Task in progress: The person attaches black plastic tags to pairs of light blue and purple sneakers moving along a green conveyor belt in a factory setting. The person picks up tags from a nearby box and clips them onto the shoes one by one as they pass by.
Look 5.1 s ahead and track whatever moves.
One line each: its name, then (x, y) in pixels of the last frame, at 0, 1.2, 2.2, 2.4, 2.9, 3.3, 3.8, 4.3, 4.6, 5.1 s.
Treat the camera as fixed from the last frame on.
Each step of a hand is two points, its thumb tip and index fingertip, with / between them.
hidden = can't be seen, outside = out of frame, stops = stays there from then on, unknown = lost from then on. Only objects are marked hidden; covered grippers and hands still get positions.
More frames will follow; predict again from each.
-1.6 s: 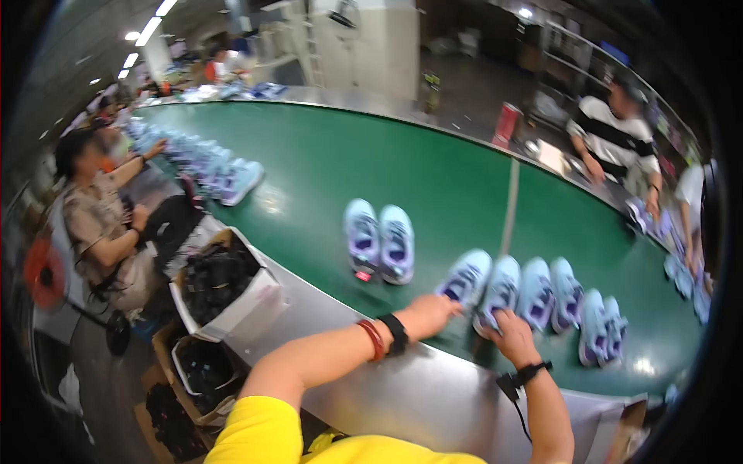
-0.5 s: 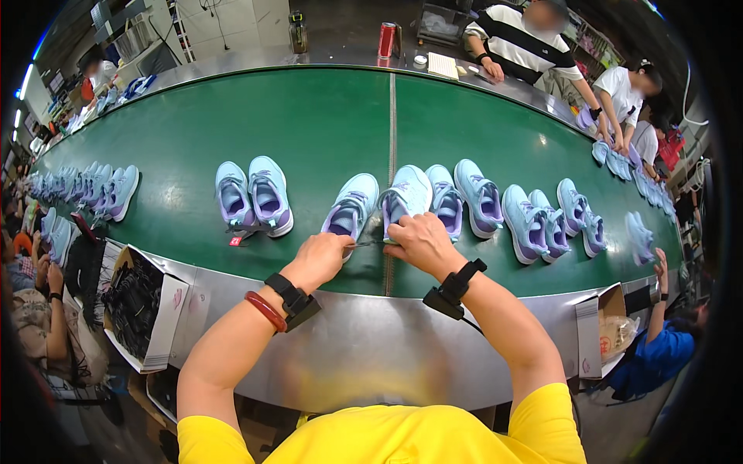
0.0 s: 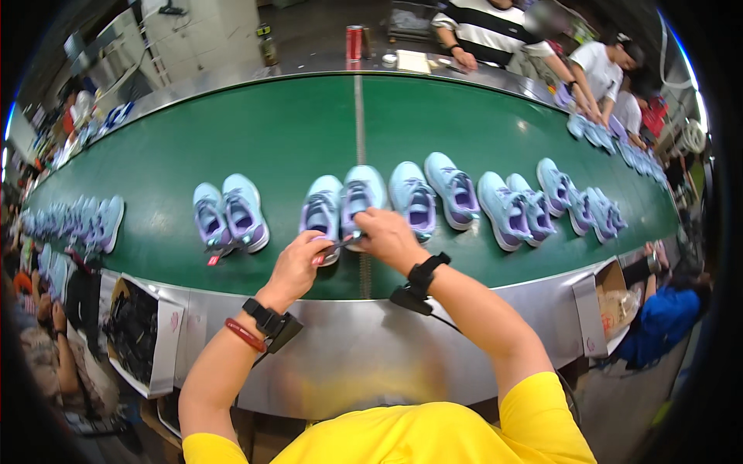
light blue and purple sneaker: (322, 215) (296, 208) (280, 205) (276, 206) (290, 203) (329, 198) (314, 202) (310, 198) stops
black plastic tag with red label: (334, 247) hidden hidden hidden hidden hidden hidden (363, 257) stops
bundle of black plastic tags: hidden hidden hidden hidden hidden (568, 379) (584, 378) (517, 314) (526, 303) (564, 297)
bundle of black plastic tags: hidden hidden hidden hidden hidden hidden (596, 367) (530, 300) (555, 301) (514, 330)
left hand: (319, 255)/(329, 246) (289, 262)/(299, 236) (285, 235)/(291, 217) (279, 247)/(280, 230) (295, 244)/(296, 226) (348, 226)/(347, 206) (335, 240)/(352, 219) (452, 335)/(470, 317) (498, 341)/(524, 319) (506, 311)/(506, 317)
right hand: (358, 242)/(359, 229) (558, 330)/(566, 324) (540, 368)/(557, 360) (537, 361)/(555, 353) (536, 361)/(542, 357) (559, 377)/(560, 380) (593, 373)/(583, 362) (527, 327)/(520, 313) (547, 321)/(553, 295) (520, 335)/(519, 323)

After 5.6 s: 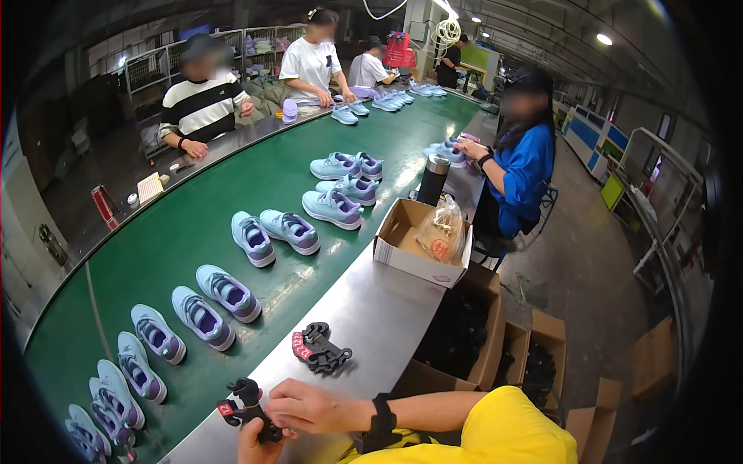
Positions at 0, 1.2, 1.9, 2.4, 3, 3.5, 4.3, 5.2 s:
light blue and purple sneaker: (142, 367) (142, 367) (142, 367) (142, 367) (142, 367) (124, 389) stops
bundle of black plastic tags: (248, 411) (274, 410) (264, 417) (273, 417) (291, 400) (321, 377) stops
black plastic tag with red label: hidden hidden hidden hidden hidden (211, 392) (171, 421) (142, 389)
left hand: (263, 417)/(272, 408) (302, 424)/(296, 425) (286, 425)/(287, 425) (307, 427)/(271, 397) (147, 405)/(135, 388) (162, 415)/(162, 411) (163, 417)/(161, 412) (153, 407)/(151, 390)
right hand: (286, 421)/(268, 409) (425, 334)/(420, 323) (434, 326)/(431, 325) (277, 410)/(268, 404) (279, 399)/(279, 389) (221, 384)/(232, 384) (181, 412)/(186, 416) (166, 360)/(161, 350)

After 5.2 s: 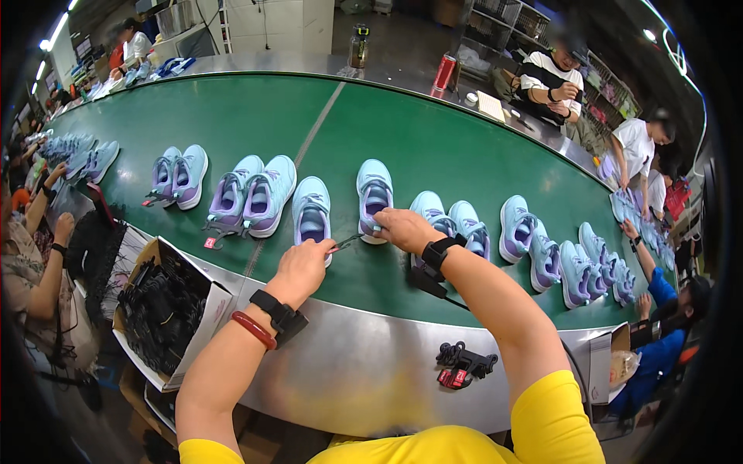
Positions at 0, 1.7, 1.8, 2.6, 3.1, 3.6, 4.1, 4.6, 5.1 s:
light blue and purple sneaker: (375, 200) (365, 218) stops
light blue and purple sneaker: (431, 226) (431, 226) (431, 226) (433, 234) (430, 235) (429, 233) (427, 247) (419, 241) (417, 241)
black plastic tag with red label: (344, 244) (353, 265) stops
black plastic tag with red label: hidden hidden hidden (498, 349) (470, 312) (451, 328) (437, 292) (453, 282) (450, 281)
left hand: (319, 254)/(334, 242) (414, 276)/(424, 254) (415, 276)/(421, 253) (423, 281)/(431, 273) (428, 293)/(433, 287) (419, 291)/(433, 279) (419, 294)/(437, 275) (424, 287)/(431, 276) (425, 285)/(430, 275)
right hand: (376, 235)/(378, 224) (475, 360)/(476, 341) (476, 364)/(477, 343) (498, 349)/(494, 343) (476, 313)/(463, 298) (457, 319)/(439, 307) (459, 278)/(457, 261) (469, 280)/(476, 266) (466, 280)/(471, 267)

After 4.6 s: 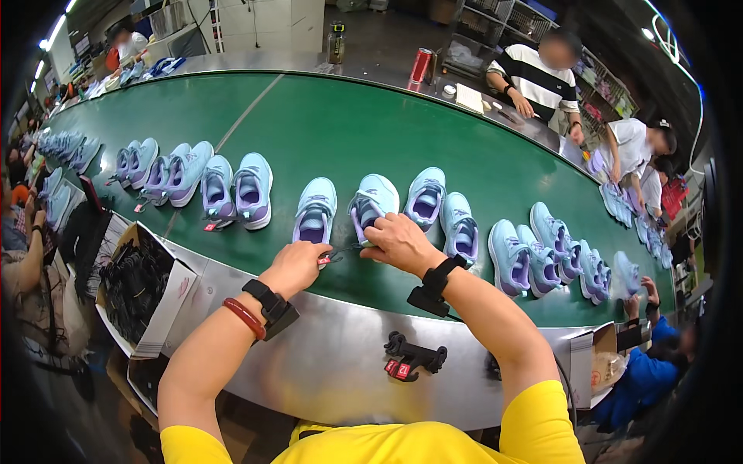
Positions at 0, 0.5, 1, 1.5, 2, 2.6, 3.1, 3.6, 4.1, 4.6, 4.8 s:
light blue and purple sneaker: (375, 206) (375, 200) (354, 217) (341, 217) stops
light blue and purple sneaker: (425, 198) (425, 198) (425, 198) (425, 198) (413, 195) (416, 231) (317, 213) (317, 213) (411, 234) (412, 228) (406, 228)
light blue and purple sneaker: (459, 229) (459, 229) (459, 229) (459, 229) (459, 229) (459, 229) (459, 229) (455, 228) (470, 231) (447, 238) (443, 242)
black plastic tag with red label: (337, 253) (335, 252) (337, 269) (317, 251) stops
black plastic tag with red label: hidden hidden hidden hidden (445, 350) (444, 308) (443, 307) (445, 279) (442, 273) (437, 282) (441, 289)
left hand: (316, 260)/(328, 250) (317, 258)/(326, 249) (309, 268)/(334, 256) (398, 232)/(414, 210) (400, 239)/(404, 238) (410, 288)/(415, 284) (425, 287)/(443, 275) (418, 284)/(431, 267) (414, 280)/(419, 271) (408, 283)/(431, 269) (391, 284)/(419, 263)
right hand: (366, 256)/(374, 241) (364, 256)/(369, 243) (369, 259)/(356, 238) (427, 362)/(428, 341) (440, 355)/(443, 348) (447, 315)/(437, 297) (451, 303)/(437, 292) (452, 264)/(457, 254) (459, 278)/(471, 264) (454, 272)/(452, 256) (468, 295)/(466, 271)

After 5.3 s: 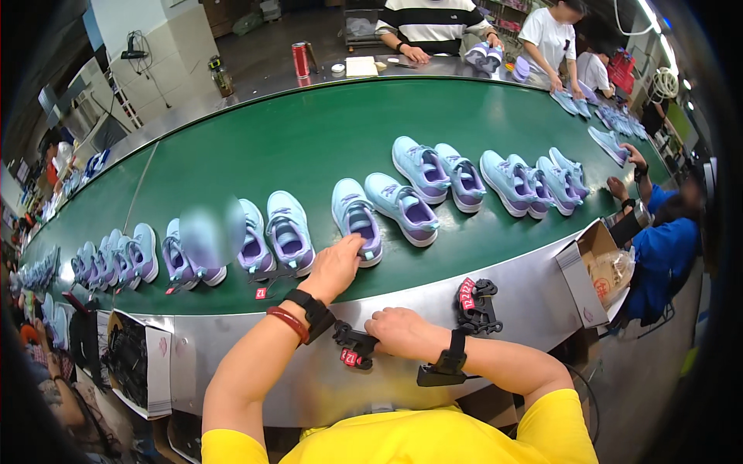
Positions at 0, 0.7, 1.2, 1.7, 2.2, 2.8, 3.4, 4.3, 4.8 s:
light blue and purple sneaker: (356, 220) (336, 224) (346, 220) (348, 221) (346, 222) (332, 215) (331, 214) (345, 216) (345, 216)
light blue and purple sneaker: (402, 209) (402, 209) (402, 209) (402, 209) (393, 207) (374, 213) (382, 217) stops
light blue and purple sneaker: (420, 169) (420, 169) (420, 169) (420, 169) (420, 169) (420, 169) (414, 171) (442, 210) (426, 210)
light blue and purple sneaker: (460, 176) (460, 176) (460, 176) (460, 176) (460, 176) (460, 176) (455, 180) (463, 209) (463, 209)
black plastic tag with red label: hidden (382, 282) (373, 296) (366, 260) (374, 253) (365, 263) (351, 267) (375, 264) (375, 264)
left hand: (355, 256)/(363, 239) (356, 273)/(358, 266) (349, 265)/(356, 255) (342, 270)/(359, 251) (357, 264)/(364, 255) (348, 267)/(359, 256) (322, 270)/(336, 259) (351, 244)/(369, 229) (414, 242)/(418, 228)
right hand: (378, 345)/(376, 331) (397, 291)/(388, 274) (382, 290)/(371, 283) (442, 232)/(423, 220) (397, 254)/(408, 239) (390, 247)/(378, 231) (425, 197)/(427, 190) (447, 320)/(439, 302) (438, 325)/(441, 315)

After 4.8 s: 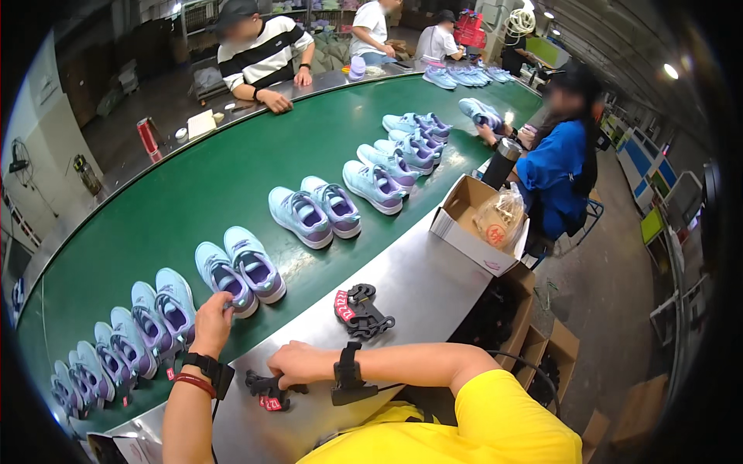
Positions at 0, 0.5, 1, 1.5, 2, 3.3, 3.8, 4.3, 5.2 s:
light blue and purple sneaker: (224, 278) (209, 284) (213, 283) (215, 290) (213, 287) (203, 289) stops
light blue and purple sneaker: (254, 263) (254, 263) (254, 263) (245, 267) (246, 256) (235, 272) stops
light blue and purple sneaker: (300, 217) (300, 217) (300, 217) (300, 217) (300, 217) (300, 217) (278, 230) (281, 231) (284, 239)
black plastic tag with red label: hidden (262, 330) (262, 349) (236, 319) (242, 308) (227, 324) stops
black plastic tag with red label: hidden hidden hidden hidden hidden hidden (336, 267) (318, 287) (309, 290)
left hand: (233, 311)/(229, 297) (246, 326)/(242, 321) (242, 324)/(240, 319) (228, 333)/(234, 310) (236, 322)/(240, 315) (294, 263)/(295, 238) (305, 268)/(306, 263) (299, 274)/(299, 270) (299, 292)/(303, 272)
right hand: (284, 384)/(284, 373) (282, 329)/(273, 312) (272, 340)/(262, 335) (256, 289)/(250, 278) (268, 297)/(270, 280) (329, 367)/(325, 353) (351, 268)/(342, 255) (335, 284)/(329, 285) (317, 276)/(311, 281)

